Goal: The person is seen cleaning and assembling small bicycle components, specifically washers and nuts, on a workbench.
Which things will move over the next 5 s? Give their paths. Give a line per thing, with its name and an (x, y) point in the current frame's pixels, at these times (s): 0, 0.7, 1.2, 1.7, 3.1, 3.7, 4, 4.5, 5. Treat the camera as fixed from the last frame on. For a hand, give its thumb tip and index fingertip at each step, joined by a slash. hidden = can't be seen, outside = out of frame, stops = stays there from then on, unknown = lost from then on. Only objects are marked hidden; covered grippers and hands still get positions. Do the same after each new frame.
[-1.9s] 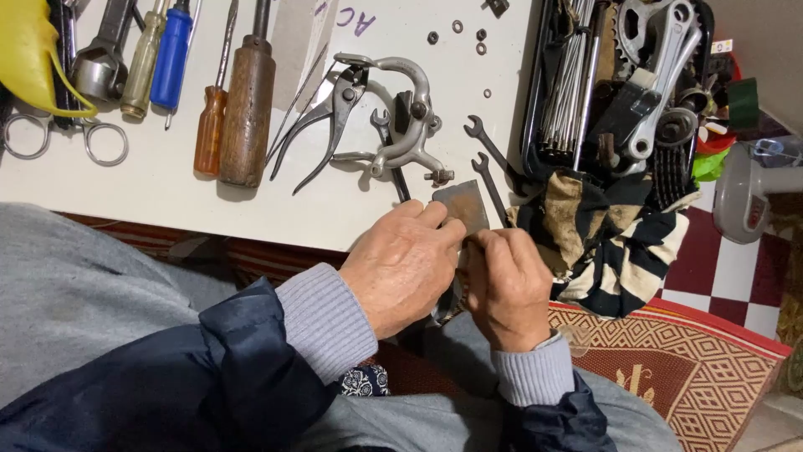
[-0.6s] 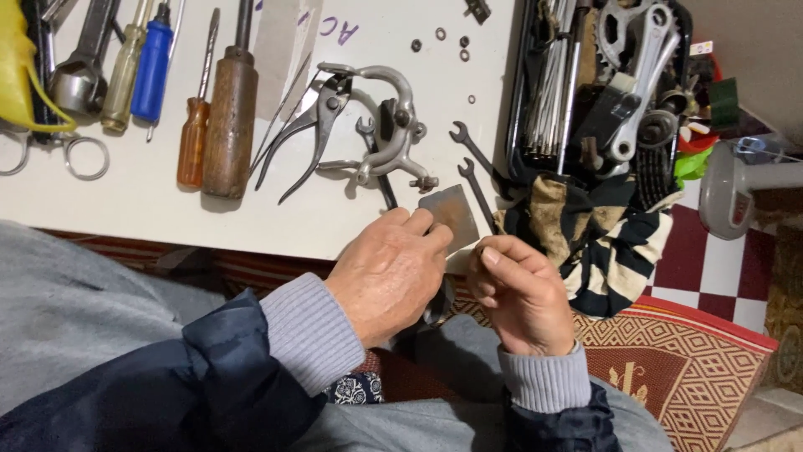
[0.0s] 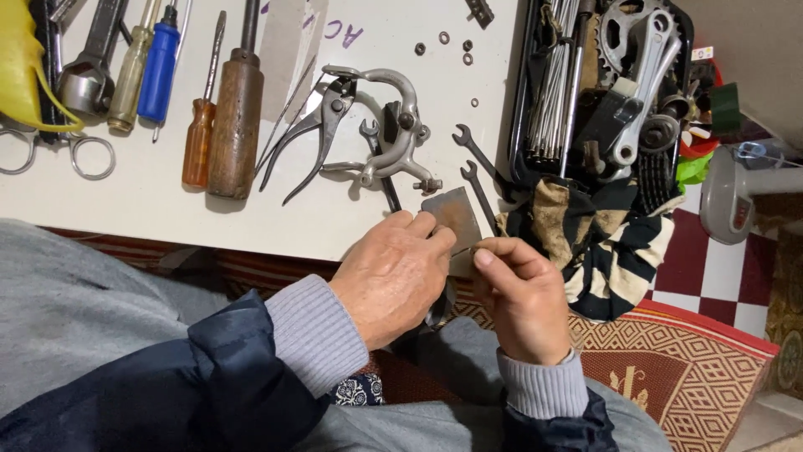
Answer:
small dark metal nut: (474, 250) (459, 243) hidden hidden (454, 251) (454, 251) (454, 251) (454, 250) (495, 257)
right hand: (480, 256)/(475, 251) (462, 246)/(460, 242) (469, 251)/(465, 250) (476, 244)/(469, 243) (459, 251)/(465, 250) (460, 253)/(463, 258) (466, 250)/(470, 250) (455, 257)/(457, 255) (504, 263)/(489, 254)

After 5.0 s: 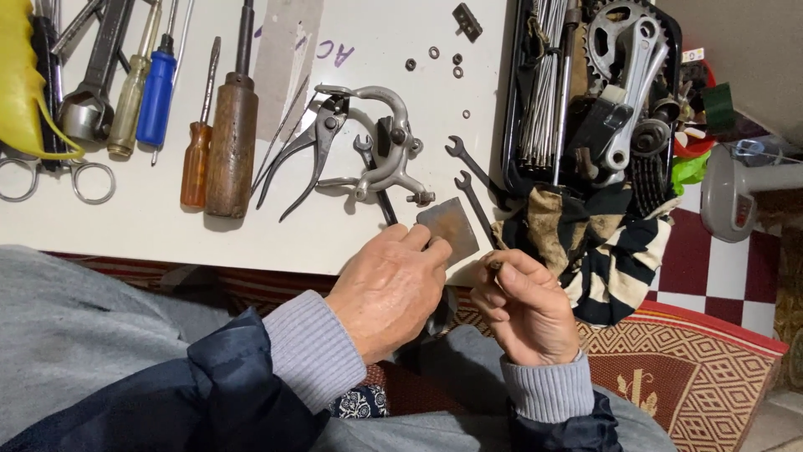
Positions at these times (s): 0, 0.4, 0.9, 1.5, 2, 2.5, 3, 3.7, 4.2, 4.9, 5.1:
small dark metal nut: (493, 265) (480, 256) (465, 253) (465, 250) hidden hidden hidden hidden (466, 249) (457, 257) (459, 256)
right hand: (503, 271)/(487, 263) (489, 261)/(483, 255) (465, 252)/(468, 253) (466, 253)/(466, 253) (464, 259)/(464, 259) (458, 262)/(461, 262) (454, 263)/(456, 262) (458, 262)/(462, 261) (467, 255)/(472, 246) (457, 262)/(460, 257) (458, 264)/(462, 259)

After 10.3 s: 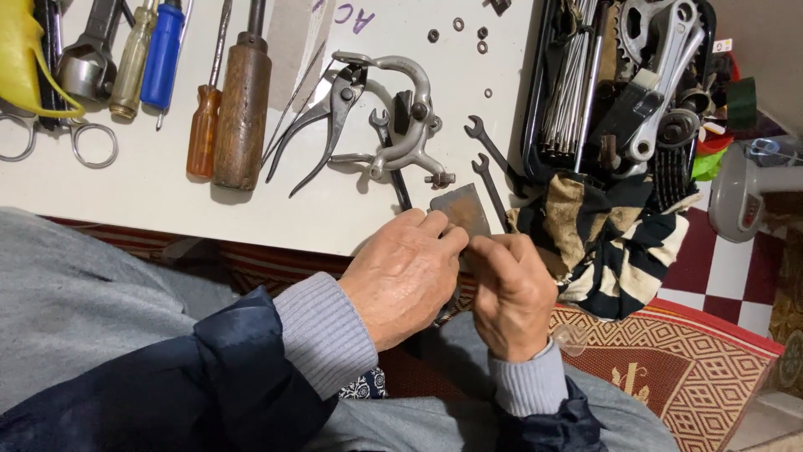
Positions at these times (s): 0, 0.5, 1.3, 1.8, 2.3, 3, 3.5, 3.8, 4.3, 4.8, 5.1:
small dark metal nut: hidden hidden hidden hidden hidden (480, 245) (484, 256) (491, 253) (488, 250) (491, 256) (494, 256)
left hand: (439, 275)/(433, 265) (441, 275)/(436, 268) (440, 276)/(435, 267) (441, 275)/(436, 266) (440, 274)/(435, 266) (440, 275)/(434, 266) (438, 278)/(434, 266) (449, 262)/(462, 249) (483, 252)/(486, 270) (487, 251)/(481, 275) (488, 250)/(485, 277)
right hand: (481, 250)/(469, 249) (490, 251)/(478, 247) (490, 246)/(481, 243) (508, 247)/(487, 245) (473, 281)/(483, 245) (488, 248)/(488, 242) (485, 262)/(485, 252) (493, 253)/(494, 245) (494, 264)/(494, 250) (495, 264)/(495, 255) (496, 264)/(500, 254)

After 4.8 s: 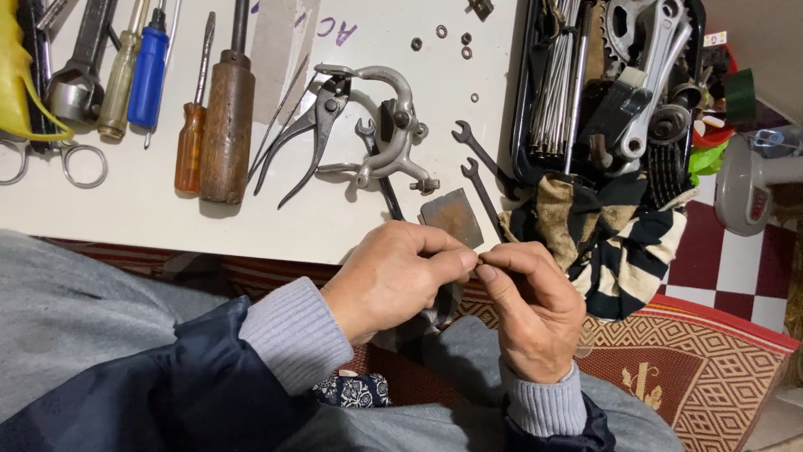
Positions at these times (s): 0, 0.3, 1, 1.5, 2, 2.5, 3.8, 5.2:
left hand: (475, 255)/(470, 279) (475, 253)/(474, 281) (475, 257)/(474, 270) (476, 256)/(474, 269) (475, 255)/(476, 276) (469, 256)/(476, 266) (431, 260)/(431, 259) (427, 263)/(428, 264)
right hand: (485, 268)/(485, 259) (487, 267)/(490, 257) (481, 267)/(482, 255) (484, 268)/(485, 258) (483, 270)/(488, 258) (499, 271)/(489, 260) (463, 253)/(461, 251) (452, 284)/(459, 257)

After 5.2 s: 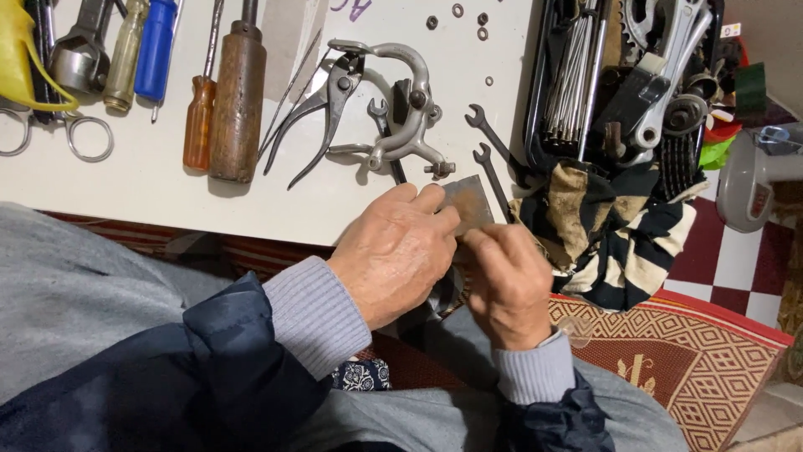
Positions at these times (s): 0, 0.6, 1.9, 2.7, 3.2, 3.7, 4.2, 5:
right hand: (461, 270)/(467, 244) (482, 242)/(471, 241) (479, 254)/(468, 249) (485, 243)/(475, 243) (495, 239)/(480, 242) (479, 246)/(466, 244) (476, 245)/(463, 252) (511, 254)/(505, 247)

